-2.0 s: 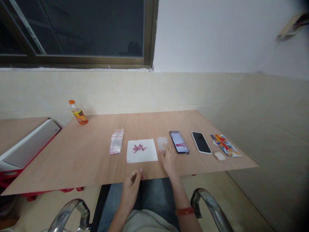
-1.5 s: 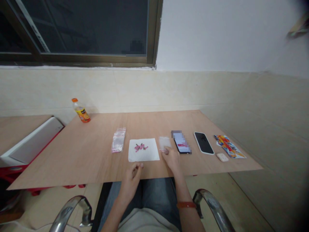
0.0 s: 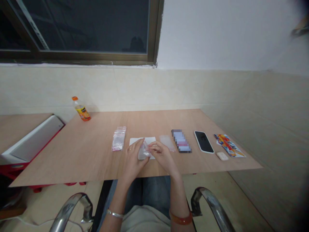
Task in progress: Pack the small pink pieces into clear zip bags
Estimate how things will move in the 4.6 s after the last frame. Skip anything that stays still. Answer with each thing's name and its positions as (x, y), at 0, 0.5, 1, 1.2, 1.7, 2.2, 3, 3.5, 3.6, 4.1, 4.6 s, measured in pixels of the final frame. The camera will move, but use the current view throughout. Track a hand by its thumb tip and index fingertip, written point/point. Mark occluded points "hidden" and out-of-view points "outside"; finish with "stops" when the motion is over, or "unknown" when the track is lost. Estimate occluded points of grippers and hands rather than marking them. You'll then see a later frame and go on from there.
clear zip bag: (144, 151) (144, 150) (145, 152) (144, 152) (144, 152) (144, 152) (144, 153) (132, 149) stops
left hand: (147, 156)/(145, 139) (145, 155)/(145, 140) (150, 158)/(144, 140) (149, 158)/(144, 141) (147, 157)/(145, 141) (138, 155)/(145, 141) (147, 159)/(147, 144) (133, 151)/(135, 140) (130, 150)/(133, 141) (131, 151)/(133, 141) (133, 150)/(135, 140)
right hand: (149, 149)/(149, 148) (149, 148)/(146, 149) (147, 148)/(147, 150) (148, 148)/(147, 148) (147, 149)/(152, 149) (146, 152)/(147, 152) (145, 155)/(144, 147) (146, 150)/(146, 147) stops

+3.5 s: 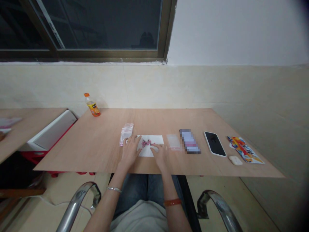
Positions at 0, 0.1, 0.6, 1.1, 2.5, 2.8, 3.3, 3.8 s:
small pink piece: hidden hidden hidden hidden hidden hidden (155, 145) (144, 144)
left hand: (140, 147)/(142, 137) (137, 147)/(140, 137) (138, 147)/(140, 138) (140, 147)/(142, 137) (141, 151)/(140, 141) (142, 152)/(140, 142) stops
right hand: (153, 147)/(153, 144) (151, 148)/(152, 145) (152, 148)/(151, 146) (152, 147)/(152, 147) (154, 146)/(154, 143) (155, 147)/(154, 142) (157, 145)/(156, 144) (146, 145)/(144, 146)

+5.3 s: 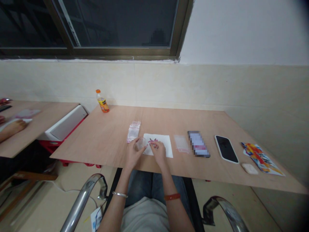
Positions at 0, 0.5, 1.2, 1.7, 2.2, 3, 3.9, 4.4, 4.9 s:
clear zip bag: (141, 144) (142, 147) (143, 147) (143, 147) (144, 147) (144, 145) (143, 145) (147, 143) (147, 138)
small pink piece: hidden hidden hidden (158, 144) (160, 145) (149, 140) hidden hidden hidden
left hand: (145, 146)/(141, 138) (146, 148)/(143, 139) (144, 150)/(144, 141) (143, 150)/(144, 141) (144, 151)/(145, 142) (146, 149)/(143, 140) (146, 149)/(142, 138) (151, 147)/(148, 137) (151, 139)/(146, 130)
right hand: (151, 144)/(150, 144) (147, 142)/(146, 142) (158, 146)/(158, 142) (159, 145)/(159, 144) (161, 145)/(160, 145) (150, 141)/(148, 141) (154, 145)/(153, 144) (153, 139)/(153, 138) (165, 143)/(164, 141)

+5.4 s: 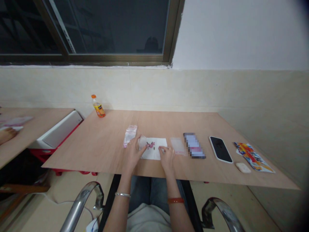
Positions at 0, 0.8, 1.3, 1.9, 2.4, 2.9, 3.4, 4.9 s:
clear zip bag: (142, 143) (144, 145) (145, 145) (147, 147) (145, 147) (152, 152) (152, 151) (150, 153)
small pink piece: hidden hidden (155, 147) (154, 139) hidden hidden hidden hidden
left hand: (147, 145)/(142, 136) (149, 147)/(144, 137) (149, 148)/(145, 138) (151, 149)/(147, 140) (150, 148)/(146, 138) (148, 144)/(148, 146) (147, 143)/(148, 144) (144, 142)/(145, 144)
right hand: (161, 148)/(160, 147) (155, 144)/(155, 141) (156, 148)/(155, 148) (156, 141)/(155, 139) (148, 147)/(147, 147) (155, 144)/(155, 138) (155, 143)/(154, 145) (151, 143)/(150, 144)

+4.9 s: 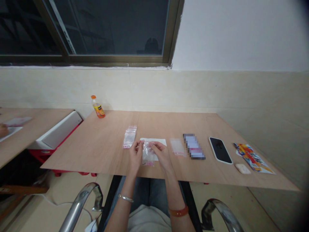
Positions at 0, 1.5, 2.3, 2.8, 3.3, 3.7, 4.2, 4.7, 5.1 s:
clear zip bag: (149, 154) (129, 143) stops
clear zip bag: (177, 147) (177, 147) (177, 147) (177, 146) (176, 146) (179, 147) (164, 142) (154, 143) (152, 143)
left hand: (143, 142)/(144, 145) (130, 139)/(130, 138) unknown
right hand: (150, 144)/(149, 144) (134, 138)/(132, 139) (130, 144)/(131, 135) (176, 152)/(177, 145) (177, 153)/(179, 147) (180, 152)/(180, 149) (167, 145)/(168, 143) (158, 145)/(156, 145) (157, 147)/(154, 146)

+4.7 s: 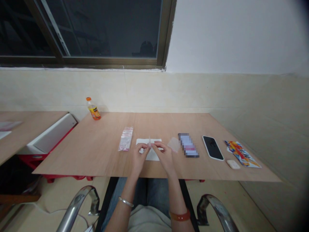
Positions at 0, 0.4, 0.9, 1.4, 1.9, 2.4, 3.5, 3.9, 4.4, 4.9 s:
clear zip bag: (150, 142) (147, 143) (150, 152) (150, 153) (148, 153) (144, 154) (136, 149) (140, 151) stops
left hand: (149, 146)/(149, 149) (151, 148)/(150, 151) (155, 156)/(154, 140) (156, 157)/(154, 144) (153, 157)/(154, 146) (149, 159)/(150, 147) (138, 152)/(137, 144) (143, 154)/(143, 146) (142, 152)/(141, 144) (140, 152)/(140, 144)
right hand: (153, 145)/(152, 145) (152, 146)/(150, 145) (154, 147)/(158, 147) (151, 153)/(150, 148) (151, 154)/(150, 150) (150, 153)/(148, 151) (144, 150)/(142, 149) (146, 145)/(146, 144) (149, 148)/(147, 146) (147, 151)/(145, 148)

